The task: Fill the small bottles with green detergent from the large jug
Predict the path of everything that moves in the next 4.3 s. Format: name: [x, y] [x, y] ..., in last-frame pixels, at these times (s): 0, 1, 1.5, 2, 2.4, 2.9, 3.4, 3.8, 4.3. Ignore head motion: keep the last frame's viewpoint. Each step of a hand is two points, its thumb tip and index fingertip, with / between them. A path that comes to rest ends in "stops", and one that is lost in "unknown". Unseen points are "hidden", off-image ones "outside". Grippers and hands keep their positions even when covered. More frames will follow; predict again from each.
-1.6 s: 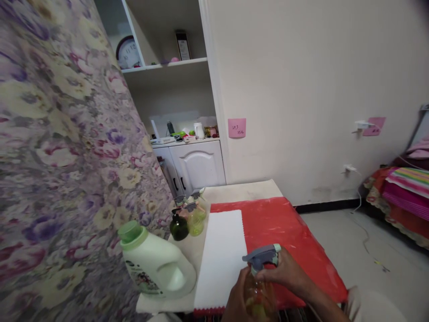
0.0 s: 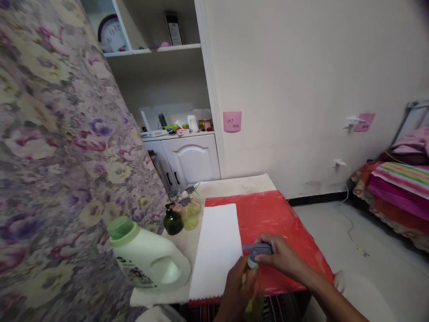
clear yellow round bottle: [252, 288] [252, 294] [252, 285] [255, 285] [253, 292] [249, 267] [256, 248] [259, 244] [258, 242]
grey trigger spray head with tube: [258, 250] [257, 255] [257, 249] [261, 248] [265, 249] [283, 223] [302, 218] [299, 222] [300, 225]
left hand: [255, 269]/[261, 267] [259, 278]/[262, 281] [253, 273]/[255, 274] [262, 297]/[255, 269] [267, 310]/[261, 282] [259, 282]/[253, 252] [263, 259]/[254, 234] [263, 252]/[254, 233] [262, 249]/[252, 230]
right hand: [259, 259]/[260, 256] [259, 262]/[263, 260] [258, 265]/[263, 258] [258, 266]/[260, 256] [267, 266]/[261, 248] [279, 235]/[277, 223] [295, 225]/[293, 214] [291, 229]/[291, 219] [291, 229]/[293, 224]

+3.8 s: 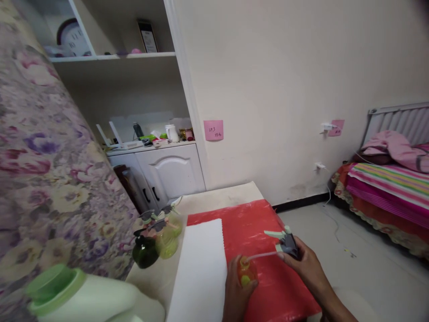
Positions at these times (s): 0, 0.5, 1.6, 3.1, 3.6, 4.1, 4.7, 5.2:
grey trigger spray head with tube: [287, 243] [288, 246] [297, 248] [296, 259] [281, 256] [285, 264] stops
large pale green detergent jug: [97, 304] [97, 304] [97, 304] [97, 304] [97, 304] [97, 304] outside outside
green jug cap: [52, 284] [52, 284] [52, 284] [52, 284] [52, 284] [52, 284] [48, 293] [49, 289]
left hand: [252, 283]/[241, 258] [250, 278]/[239, 254] [249, 284]/[237, 256] [259, 313]/[261, 304] outside outside [14, 315]/[29, 286] [64, 279]/[49, 262]
right hand: [279, 253]/[279, 239] [279, 253]/[281, 245] [284, 257]/[287, 245] [288, 265]/[289, 261] [276, 254]/[279, 255] [289, 291]/[288, 284] outside/[132, 309] outside/[127, 308]

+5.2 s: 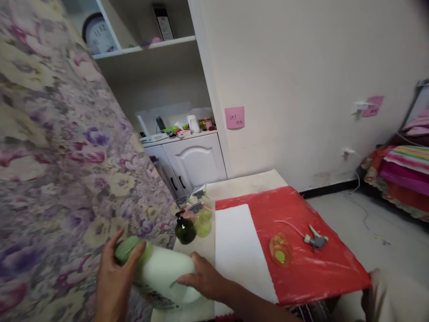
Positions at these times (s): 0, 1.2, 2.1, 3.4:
large pale green detergent jug: [164, 276] [165, 274] [164, 284] [168, 268]
green jug cap: [129, 250] [131, 247] [104, 261] outside
left hand: [141, 242]/[124, 229] [145, 239]/[131, 224] [101, 253]/[89, 246] outside
right hand: [177, 283]/[185, 269] [177, 287]/[184, 269] [179, 290]/[184, 277] [185, 265]/[190, 256]

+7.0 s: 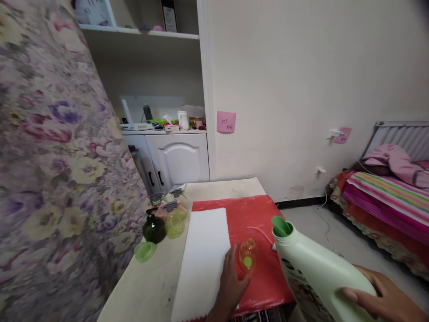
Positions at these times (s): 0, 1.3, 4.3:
large pale green detergent jug: [323, 280] [309, 273] [313, 276]
left hand: [246, 276]/[237, 246] [251, 272]/[239, 245] [256, 271]/[243, 243]
right hand: [342, 290]/[334, 285] [317, 276]/[316, 276] [312, 271]/[299, 247]

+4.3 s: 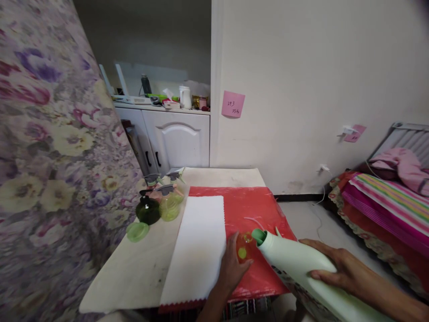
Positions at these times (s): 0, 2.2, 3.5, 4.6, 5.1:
large pale green detergent jug: [312, 277] [321, 279] [323, 280] [323, 280] [316, 282]

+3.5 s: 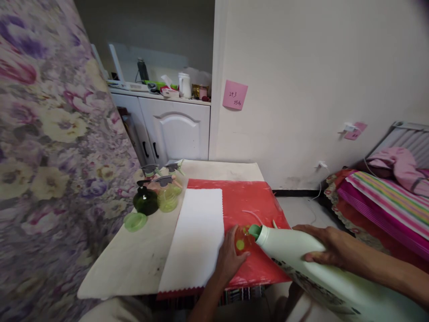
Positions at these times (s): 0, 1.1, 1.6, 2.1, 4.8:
large pale green detergent jug: [318, 271] [318, 271] [312, 272] [313, 270] [95, 259]
right hand: [308, 258]/[291, 232] [308, 259]/[291, 233] [308, 263]/[292, 233] [325, 261]/[322, 232] [105, 268]/[124, 229]

